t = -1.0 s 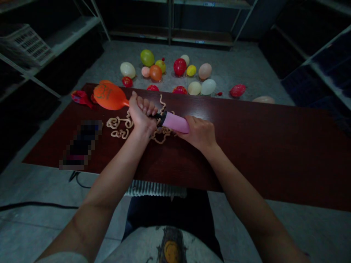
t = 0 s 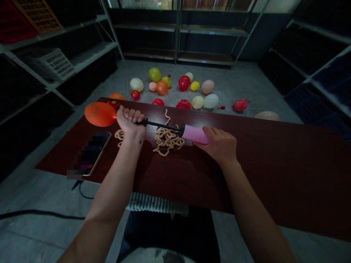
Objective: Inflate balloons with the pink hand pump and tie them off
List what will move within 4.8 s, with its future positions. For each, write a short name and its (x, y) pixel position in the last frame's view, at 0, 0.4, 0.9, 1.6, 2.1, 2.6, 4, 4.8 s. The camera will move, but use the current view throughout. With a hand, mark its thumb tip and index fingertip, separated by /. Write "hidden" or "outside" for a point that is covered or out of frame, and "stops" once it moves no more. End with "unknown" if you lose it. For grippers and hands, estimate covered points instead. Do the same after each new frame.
orange balloon with green print: (101, 114) (121, 109) (113, 110) (101, 98) (144, 82) (105, 107) (107, 115) (96, 110)
pink and black hand pump: (185, 132) (176, 134) (175, 133) (183, 132) (190, 126) (183, 129) (173, 130) (181, 132)
left hand: (124, 102)/(125, 118) (147, 107)/(149, 124) (138, 103)/(141, 120) (129, 90)/(134, 113) (169, 91)/(171, 107) (128, 99)/(130, 112) (131, 99)/(140, 115) (127, 102)/(131, 114)
right hand: (194, 139)/(204, 133) (181, 144)/(191, 137) (179, 141)/(191, 134) (189, 140)/(198, 132) (191, 135)/(200, 130) (190, 137)/(200, 128) (176, 141)/(187, 131) (188, 140)/(198, 132)

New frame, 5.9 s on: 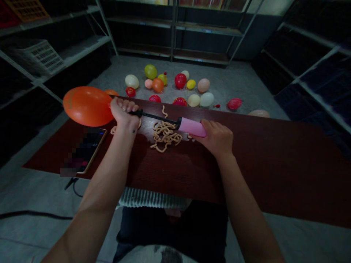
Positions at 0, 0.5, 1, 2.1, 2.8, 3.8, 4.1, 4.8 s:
orange balloon with green print: (89, 107) (107, 103) (107, 101) (93, 103) (89, 97) (101, 101) (106, 98) (91, 109)
pink and black hand pump: (183, 125) (174, 129) (172, 127) (178, 127) (174, 126) (177, 128) (174, 128) (174, 125)
left hand: (119, 96)/(120, 107) (140, 100)/(142, 115) (142, 98)/(144, 113) (127, 97)/(131, 110) (129, 94)/(134, 109) (133, 98)/(138, 112) (142, 96)/(146, 115) (120, 97)/(121, 107)
right hand: (191, 132)/(202, 125) (179, 138)/(190, 131) (175, 137)/(186, 130) (185, 134)/(196, 128) (179, 135)/(191, 126) (182, 137)/(193, 129) (177, 139)/(188, 130) (183, 133)/(194, 124)

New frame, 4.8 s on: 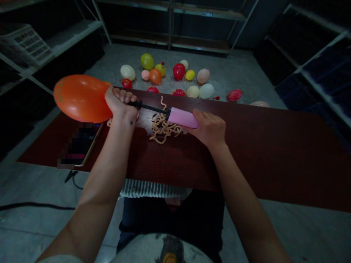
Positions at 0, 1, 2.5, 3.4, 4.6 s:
orange balloon with green print: (83, 98) (98, 90) (91, 85) (84, 93) (98, 90)
left hand: (114, 86)/(116, 97) (140, 90)/(144, 106) (132, 87)/(136, 103) (122, 86)/(126, 99) (138, 89)/(141, 105)
right hand: (182, 124)/(194, 115) (174, 131)/(186, 122) (178, 130)/(189, 121) (181, 127)/(192, 117) (175, 130)/(185, 120)

